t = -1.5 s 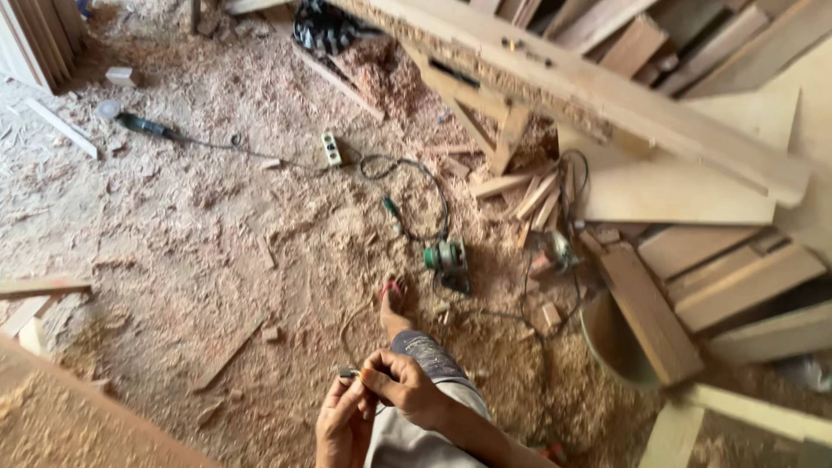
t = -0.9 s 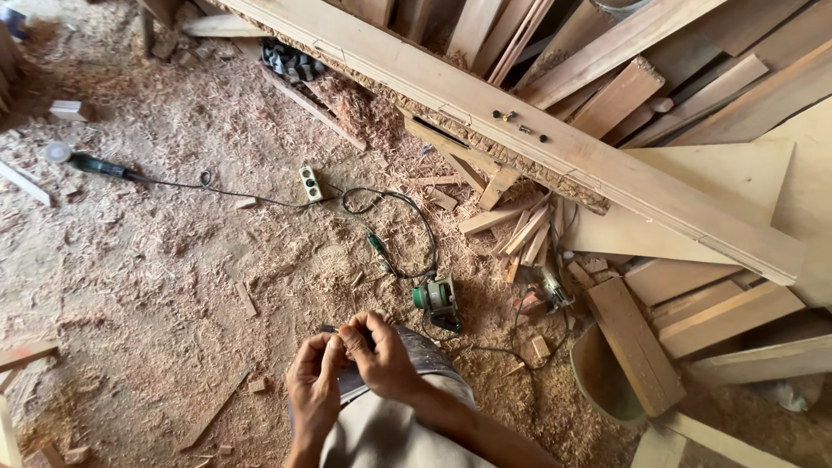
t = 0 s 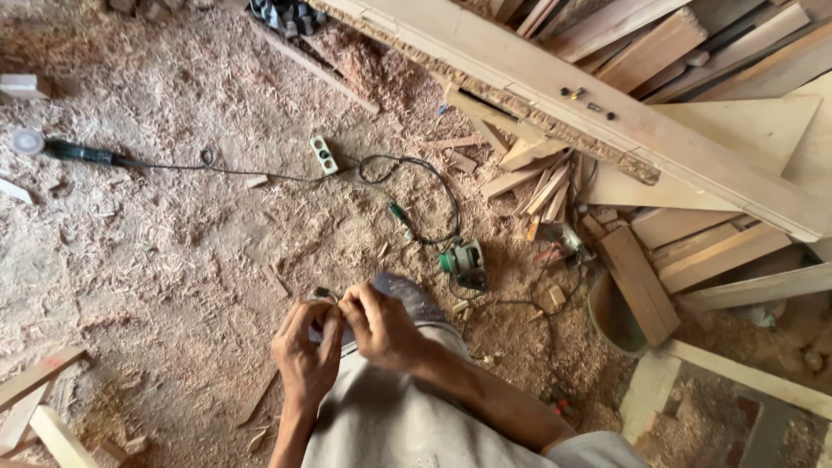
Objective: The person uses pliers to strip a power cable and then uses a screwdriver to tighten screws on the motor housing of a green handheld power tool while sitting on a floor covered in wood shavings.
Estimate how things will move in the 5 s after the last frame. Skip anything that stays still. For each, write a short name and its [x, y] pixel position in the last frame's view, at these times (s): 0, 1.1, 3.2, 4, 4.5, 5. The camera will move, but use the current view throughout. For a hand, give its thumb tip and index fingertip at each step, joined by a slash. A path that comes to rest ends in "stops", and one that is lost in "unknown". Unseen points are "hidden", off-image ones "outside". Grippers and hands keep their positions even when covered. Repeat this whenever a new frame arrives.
small dark metal bit with brass-colored tip: [325, 295] [398, 219] [382, 184] stops
left hand: [335, 310]/[334, 306] [412, 221]/[410, 217] [390, 187]/[389, 187] stops
right hand: [343, 307]/[346, 305] [552, 124]/[559, 123] unknown

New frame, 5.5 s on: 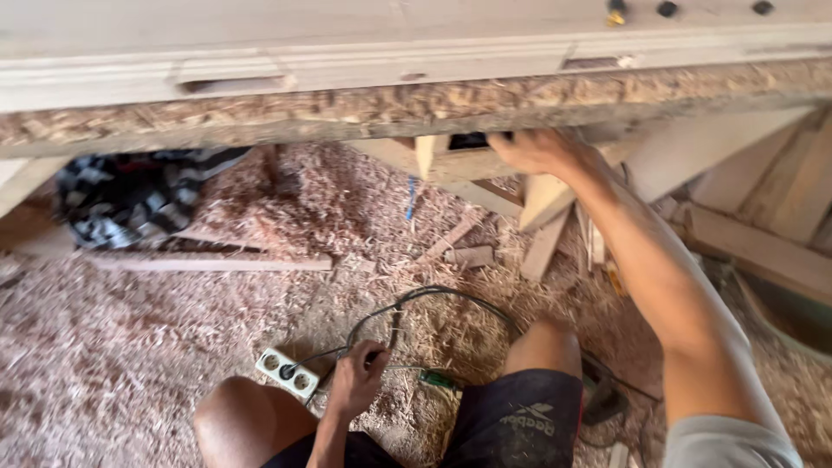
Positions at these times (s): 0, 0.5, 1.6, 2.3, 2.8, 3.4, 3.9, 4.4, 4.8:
pliers with red-orange handles: hidden hidden [565, 298] [461, 293] [447, 300] stops
small dark metal bit with brass-colored tip: [372, 356] [380, 348] [383, 300] [414, 283] [419, 281] [426, 282] stops
left hand: [382, 354]/[385, 355] [389, 346]/[392, 348] [390, 293]/[400, 294] [406, 270]/[413, 270] [410, 271]/[415, 271] [419, 273]/[428, 276] [418, 281]/[422, 283] stops
right hand: [491, 133]/[516, 105] [465, 135]/[471, 127] [547, 300]/[528, 307] [458, 312]/[466, 316] [447, 316]/[458, 315] [446, 327]/[455, 331] stops

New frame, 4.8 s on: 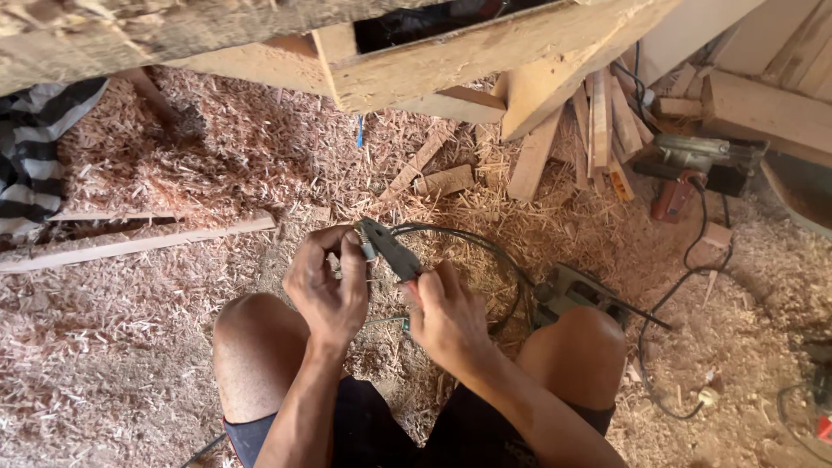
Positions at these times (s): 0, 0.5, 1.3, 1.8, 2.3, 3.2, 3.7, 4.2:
pliers with red-orange handles: [400, 260] [393, 264] [391, 263] [414, 258] [431, 255] [407, 251] [413, 239] [442, 219]
small dark metal bit with brass-colored tip: [365, 243] [361, 240] [351, 235] [356, 246] [361, 259] [394, 278] [399, 259] [407, 258]
left hand: [348, 240]/[355, 241] [340, 236]/[348, 234] [339, 232]/[349, 231] [339, 235]/[344, 238] [358, 241]/[375, 243] [394, 288]/[371, 232] [395, 273]/[398, 260] [417, 261]/[420, 249]
right hand: [401, 291]/[418, 293] [400, 298]/[412, 305] [399, 294]/[407, 304] [424, 287]/[414, 294] [434, 290]/[433, 294] [408, 286]/[409, 275] [416, 271]/[413, 268] [427, 252]/[426, 249]

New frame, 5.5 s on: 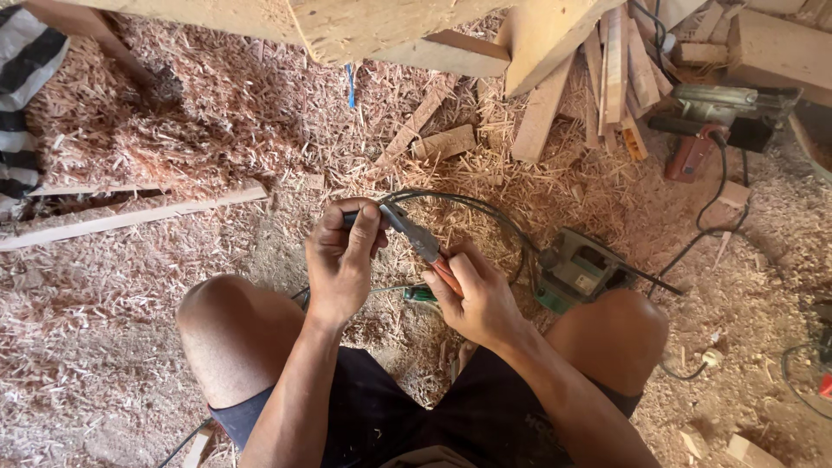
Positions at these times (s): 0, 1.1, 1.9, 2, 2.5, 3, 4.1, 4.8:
pliers with red-orange handles: [430, 251] [407, 245] [407, 249] [408, 253] [411, 254] [416, 252] [409, 250] [400, 235]
small dark metal bit with brass-colored tip: [363, 217] [345, 212] [339, 219] [340, 221] [343, 221] [346, 221] [336, 223] [320, 214]
left hand: [370, 214]/[380, 217] [346, 205]/[354, 207] [338, 216]/[350, 220] [340, 218]/[351, 223] [340, 217]/[351, 220] [343, 218]/[353, 222] [339, 216]/[345, 223] [334, 201]/[340, 209]
right hand: [427, 275]/[446, 275] [408, 277]/[427, 275] [411, 283]/[433, 287] [414, 287]/[437, 293] [418, 288]/[443, 294] [420, 285]/[443, 282] [421, 276]/[436, 279] [417, 262]/[424, 258]

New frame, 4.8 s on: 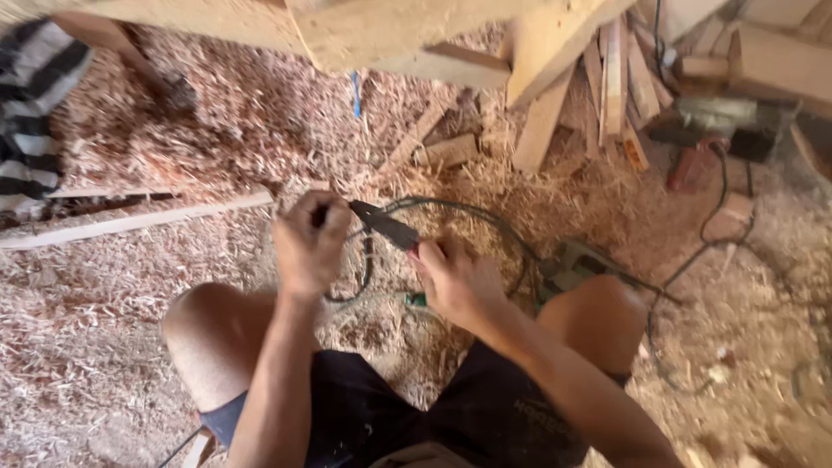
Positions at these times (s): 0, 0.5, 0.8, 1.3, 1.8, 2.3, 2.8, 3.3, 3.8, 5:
pliers with red-orange handles: [403, 237] [406, 245] [401, 256] [405, 253] [407, 253] [407, 244] [410, 251] [419, 253] stops
small dark metal bit with brass-colored tip: [325, 213] [347, 223] [343, 224] [331, 225] [337, 228] [347, 229] [350, 230] [349, 229] [352, 226] [353, 219]
left hand: [340, 201]/[345, 209] [344, 211]/[348, 217] [336, 216]/[341, 217] [340, 214]/[347, 221] [332, 214]/[342, 221] [339, 219]/[343, 225] [338, 222]/[348, 225] [346, 229]/[352, 231] [350, 230]/[358, 230] [356, 224]/[365, 216]
right hand: [419, 263]/[426, 260] [414, 270]/[427, 265] [414, 283]/[422, 290] [411, 278]/[423, 280] [413, 285]/[424, 286] [413, 271]/[424, 261] [415, 280]/[437, 280] [424, 280]/[442, 278] [424, 279]/[442, 272] [424, 286]/[443, 291]

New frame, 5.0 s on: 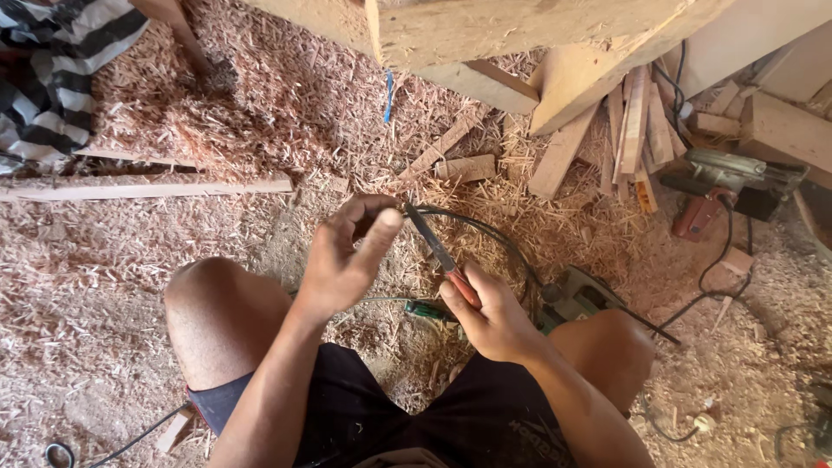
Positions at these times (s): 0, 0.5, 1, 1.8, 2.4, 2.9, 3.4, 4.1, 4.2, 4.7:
small dark metal bit with brass-colored tip: [386, 216] [381, 222] [386, 226] [393, 222] [390, 223] [389, 220] [392, 219] [383, 233] stops
left hand: [390, 221]/[396, 215] [391, 219]/[395, 218] [394, 228]/[399, 235] [394, 226]/[398, 234] [389, 214]/[391, 218] [391, 210]/[391, 218] [396, 223]/[397, 234] [391, 230]/[389, 240] [388, 224]/[386, 227] [387, 234]/[388, 239]
right hand: [443, 291]/[459, 298] [446, 296]/[465, 308] [458, 302]/[453, 305] [446, 293]/[464, 298] [445, 280]/[456, 281] [450, 275]/[460, 275] [447, 285]/[455, 293] [447, 286]/[461, 289] [444, 285]/[459, 287] [437, 298]/[447, 299]

